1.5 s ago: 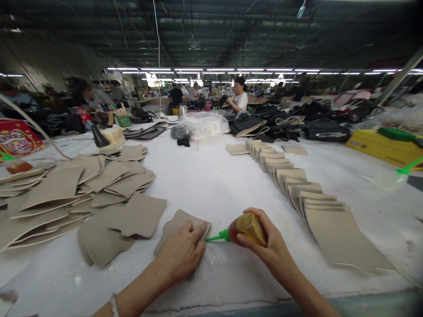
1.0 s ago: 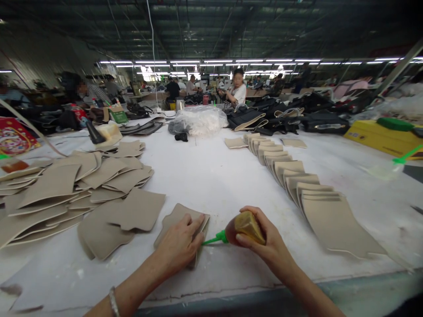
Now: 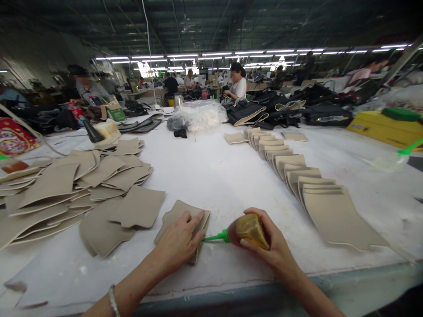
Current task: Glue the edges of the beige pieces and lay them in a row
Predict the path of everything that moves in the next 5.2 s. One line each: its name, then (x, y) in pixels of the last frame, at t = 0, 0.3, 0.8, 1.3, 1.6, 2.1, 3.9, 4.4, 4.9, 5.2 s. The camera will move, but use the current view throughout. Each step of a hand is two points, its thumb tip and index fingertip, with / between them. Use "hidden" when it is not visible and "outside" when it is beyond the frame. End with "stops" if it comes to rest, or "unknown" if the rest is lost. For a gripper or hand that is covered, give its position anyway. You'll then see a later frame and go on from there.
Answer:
glue bottle with green nozzle: (247, 232) (243, 246) (247, 225) (252, 211) (252, 214) (250, 213) hidden hidden (286, 218) (268, 222)
folded beige piece: (182, 230) (182, 229) (182, 230) (181, 228) (182, 228) (182, 229) (236, 137) stops
folded beige piece: (139, 207) (139, 207) (139, 207) (139, 207) (139, 207) (139, 207) (139, 207) (142, 211) (192, 225) (190, 234)
left hand: (202, 228)/(204, 212) (202, 228)/(205, 212) (201, 225)/(206, 212) (200, 222)/(207, 212) (200, 224)/(208, 212) (200, 225)/(206, 212) (247, 140)/(248, 143) (148, 213)/(139, 196) (171, 268)/(194, 253) (195, 249)/(190, 227)
right hand: (241, 238)/(246, 215) (241, 250)/(245, 223) (242, 232)/(247, 210) (246, 219)/(253, 200) stops

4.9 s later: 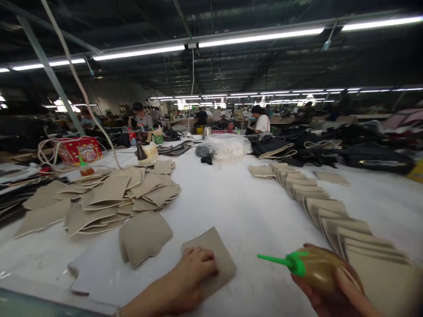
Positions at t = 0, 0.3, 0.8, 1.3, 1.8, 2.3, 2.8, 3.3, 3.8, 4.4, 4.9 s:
glue bottle with green nozzle: (321, 271) (299, 268) (292, 269) (267, 261) (256, 255) (258, 258) (255, 262) (247, 286) (249, 289) (258, 271) (260, 256)
folded beige piece: (210, 258) (207, 268) (196, 254) (197, 250) (199, 249) (199, 250) (198, 250) (197, 253) stops
left hand: (201, 292)/(221, 284) (221, 280)/(216, 255) (220, 277)/(221, 255) (211, 256)/(218, 255) (210, 258)/(218, 250) (211, 259)/(220, 249) (208, 261)/(218, 251) (208, 262)/(215, 251) (209, 262)/(215, 251) (210, 260)/(216, 252) (212, 258)/(218, 251)
right hand: (329, 266)/(315, 249) (301, 268)/(300, 247) (289, 270)/(296, 246) (260, 265)/(269, 240) (247, 256)/(257, 236) (250, 257)/(260, 240) (250, 262)/(258, 247) (243, 284)/(250, 260) (246, 288)/(252, 262) (251, 277)/(260, 256) (255, 260)/(264, 242)

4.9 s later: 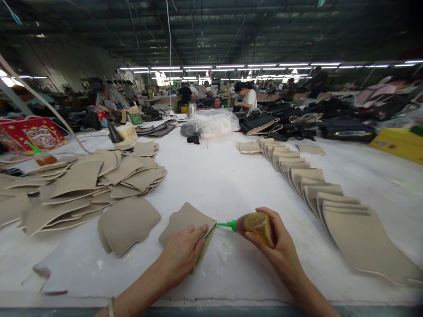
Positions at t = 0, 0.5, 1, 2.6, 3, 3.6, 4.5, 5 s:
glue bottle with green nozzle: (254, 228) (254, 237) (266, 246) hidden hidden (308, 235) (269, 221) (248, 220)
folded beige piece: (188, 232) (187, 232) (188, 233) (249, 146) stops
folded beige piece: (144, 179) (144, 179) (144, 179) (144, 179) (148, 178) (199, 236) (192, 227) (190, 226)
left hand: (203, 237)/(209, 228) (204, 237)/(210, 228) (200, 231)/(205, 225) (210, 171)/(207, 162) (155, 184)/(158, 185) (214, 244)/(227, 232) (205, 228)/(217, 214) (206, 231)/(216, 220)
right hand: (249, 233)/(257, 214) (250, 236)/(258, 217) (270, 236)/(258, 229) unknown

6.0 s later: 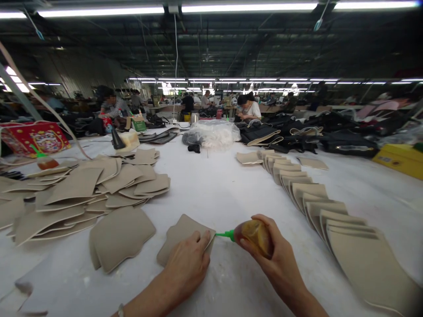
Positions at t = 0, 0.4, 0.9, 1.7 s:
glue bottle with green nozzle: (252, 237) (252, 246) (250, 255) (252, 266)
right hand: (245, 238)/(254, 220) (246, 245)/(253, 227) (244, 257)/(250, 235) (248, 273)/(250, 243)

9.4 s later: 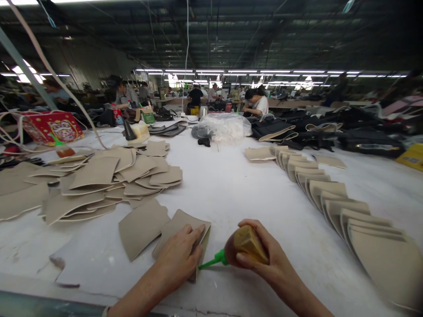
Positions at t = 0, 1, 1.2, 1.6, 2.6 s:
glue bottle with green nozzle: (245, 247) (247, 255) (246, 257) (251, 243) (264, 235)
right hand: (239, 247)/(244, 223) (243, 261)/(246, 232) (244, 262)/(245, 231) (247, 247)/(251, 222) (266, 229)/(258, 218)

